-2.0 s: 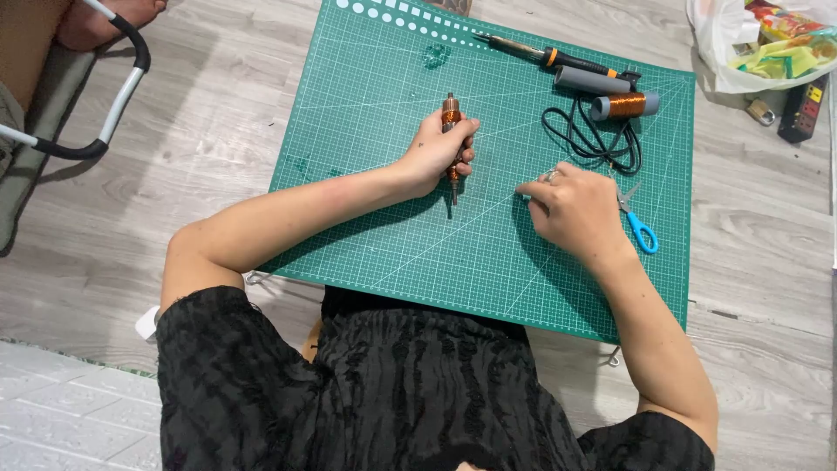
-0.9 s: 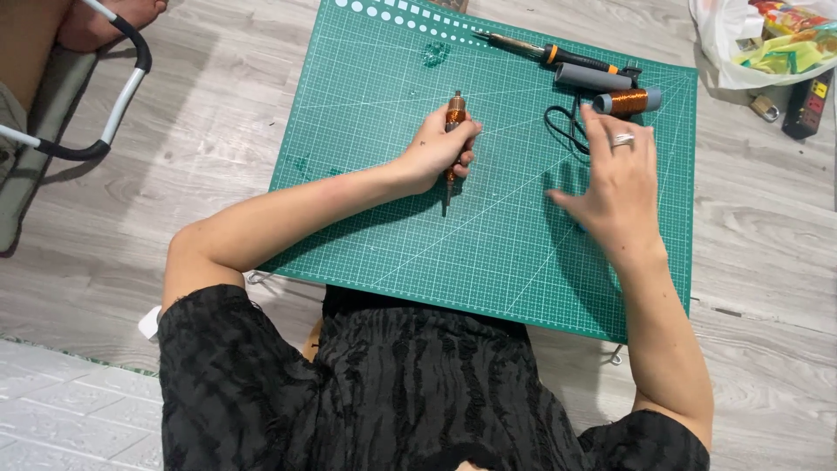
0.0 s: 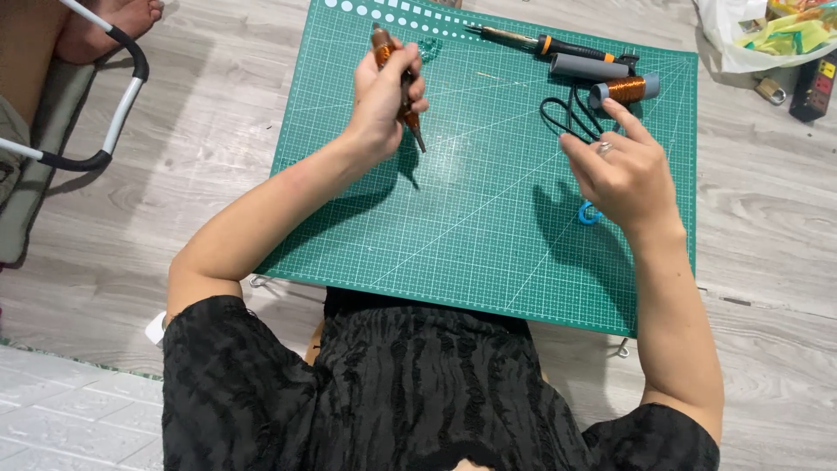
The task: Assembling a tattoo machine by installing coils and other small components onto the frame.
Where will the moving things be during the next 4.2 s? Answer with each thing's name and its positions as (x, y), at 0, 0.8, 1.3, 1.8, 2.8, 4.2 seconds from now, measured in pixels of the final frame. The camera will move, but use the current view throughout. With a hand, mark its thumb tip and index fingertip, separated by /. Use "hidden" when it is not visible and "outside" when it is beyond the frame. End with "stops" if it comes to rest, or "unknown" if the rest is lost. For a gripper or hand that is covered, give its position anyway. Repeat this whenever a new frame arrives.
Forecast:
copper-wire-wound tattoo machine body: (398, 86) (412, 105) (430, 140) (435, 143) (436, 137) (430, 135)
left hand: (413, 48)/(402, 50) (430, 72)/(422, 73) (451, 108)/(443, 113) (454, 114)/(448, 120) (452, 108)/(445, 115) (446, 103)/(439, 109)
right hand: (578, 139)/(566, 138) (571, 145)/(566, 136) (503, 172)/(499, 163) (475, 194)/(468, 194) (533, 174)/(527, 188) (541, 174)/(535, 199)

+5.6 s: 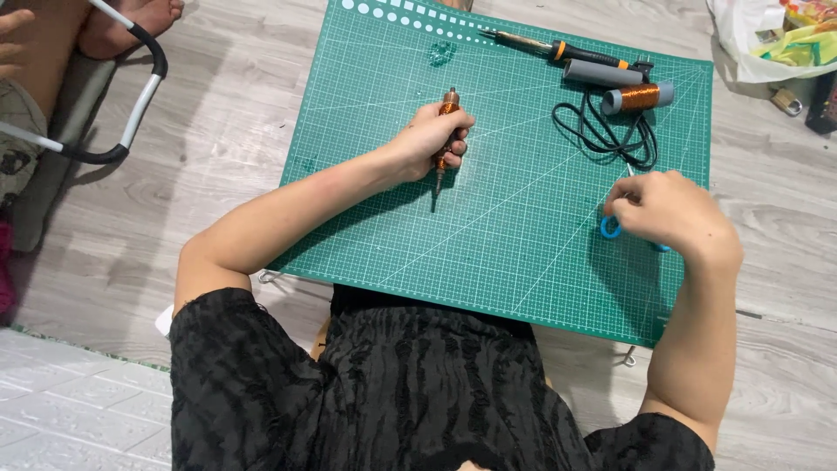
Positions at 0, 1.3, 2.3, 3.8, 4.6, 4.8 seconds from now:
copper-wire-wound tattoo machine body: (445, 140) (430, 126) (443, 127) stops
left hand: (471, 122)/(463, 123) (457, 97)/(449, 101) (468, 113)/(465, 115) stops
right hand: (635, 218)/(611, 219) (649, 172)/(649, 105) (654, 154)/(651, 119) (642, 171)/(643, 130) stops

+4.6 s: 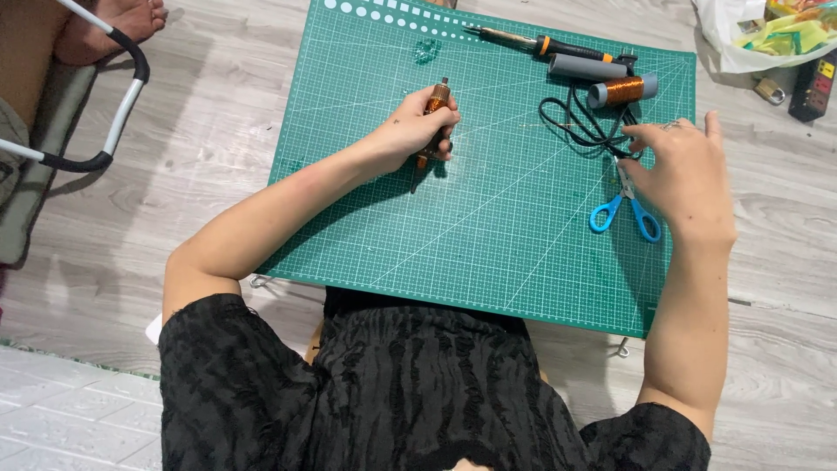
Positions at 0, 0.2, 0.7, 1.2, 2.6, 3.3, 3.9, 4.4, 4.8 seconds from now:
copper-wire-wound tattoo machine body: (430, 131) (433, 129) (436, 130) (457, 158) (459, 165) (463, 169) (476, 208) (476, 204) (474, 193)
left hand: (455, 114)/(455, 113) (457, 115)/(455, 115) (458, 118)/(458, 119) (482, 161)/(487, 159) (482, 156)/(487, 162) (474, 153)/(504, 161) (484, 224)/(498, 201) (492, 226)/(495, 200) (496, 207)/(500, 187)
right hand: (627, 165)/(623, 129) (629, 171)/(626, 130) (580, 154)/(577, 147) (508, 183)/(502, 166) (506, 189)/(497, 196) (513, 184)/(495, 189) (518, 177)/(506, 178) (515, 176)/(519, 182) (516, 185)/(515, 190)

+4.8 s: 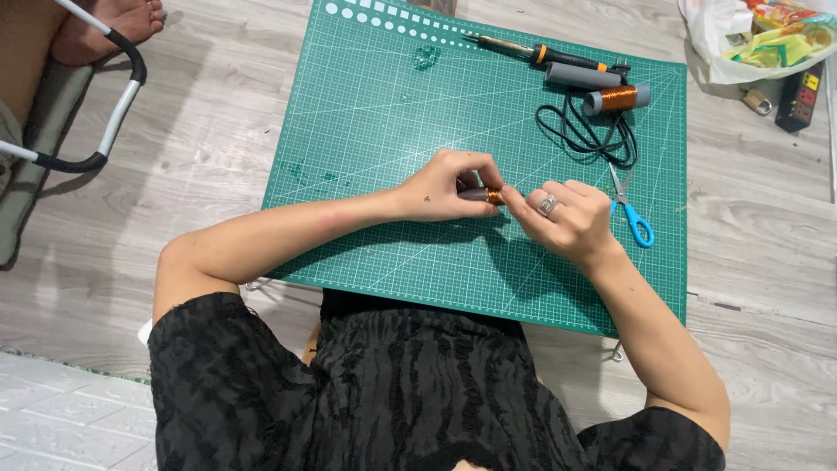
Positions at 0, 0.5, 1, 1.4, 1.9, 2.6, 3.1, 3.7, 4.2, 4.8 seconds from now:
copper-wire-wound tattoo machine body: (472, 195) (475, 172) (480, 210) (479, 204) (480, 203) (478, 190) (480, 175) (483, 171) (497, 197) (496, 199)
left hand: (493, 209)/(497, 189) (493, 181)/(493, 159) (496, 224)/(500, 205) (499, 219)/(495, 194) (494, 209)/(494, 188) (499, 195)/(496, 173) (496, 179)/(494, 161) (501, 177)/(501, 154) (505, 209)/(518, 179) (505, 212)/(520, 175)
right hand: (514, 187)/(513, 192) (520, 182)/(509, 185) (513, 189)/(509, 188) (517, 182)/(518, 187) (514, 189)/(518, 191) (514, 186)/(511, 186) (517, 183)/(510, 188) (521, 183)/(512, 187) (528, 175)/(523, 174) (538, 169)/(536, 176)

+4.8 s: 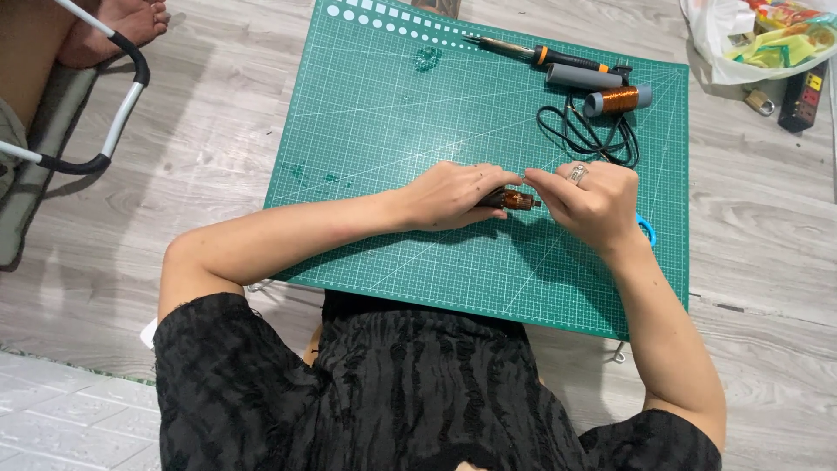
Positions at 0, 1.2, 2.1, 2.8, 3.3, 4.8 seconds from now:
copper-wire-wound tattoo machine body: (497, 199) (487, 166) (484, 165) (488, 168) (495, 191) (492, 183)
left hand: (506, 212)/(520, 176) (502, 174)/(509, 147) (499, 171)/(504, 143) (502, 176)/(507, 148) (507, 201)/(518, 174) (504, 195)/(511, 168)
right hand: (538, 169)/(536, 176) (527, 175)/(513, 175) (531, 179)/(506, 174) (530, 181)/(508, 180) (537, 185)/(513, 178) (521, 185)/(527, 196)

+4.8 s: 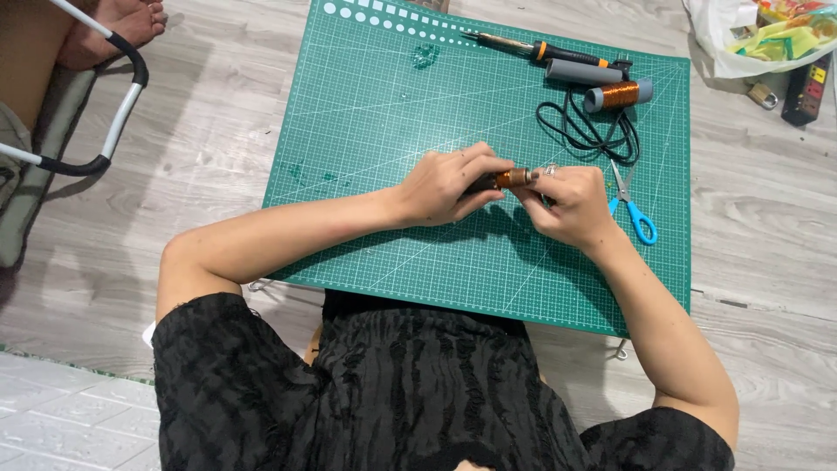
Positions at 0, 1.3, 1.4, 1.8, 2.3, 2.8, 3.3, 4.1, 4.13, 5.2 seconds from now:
copper-wire-wound tattoo machine body: (490, 181) (489, 170) (491, 181) (497, 199) (491, 189) (484, 178) (488, 176) (484, 169) (484, 169) (503, 202)
left hand: (502, 193)/(509, 165) (499, 180)/(507, 153) (500, 191)/(511, 166) (507, 211)/(512, 190) (504, 196)/(505, 170) (500, 188)/(500, 169) (501, 180)/(498, 161) (496, 177)/(502, 147) (497, 178)/(502, 148) (507, 213)/(524, 189)
right hand: (519, 182)/(525, 193) (517, 177)/(520, 189) (525, 178)/(522, 186) (525, 174)/(540, 175) (512, 192)/(519, 187) (514, 198)/(511, 182) (508, 197)/(505, 182) (519, 187)/(507, 184) (520, 188)/(508, 185) (518, 180)/(525, 182)

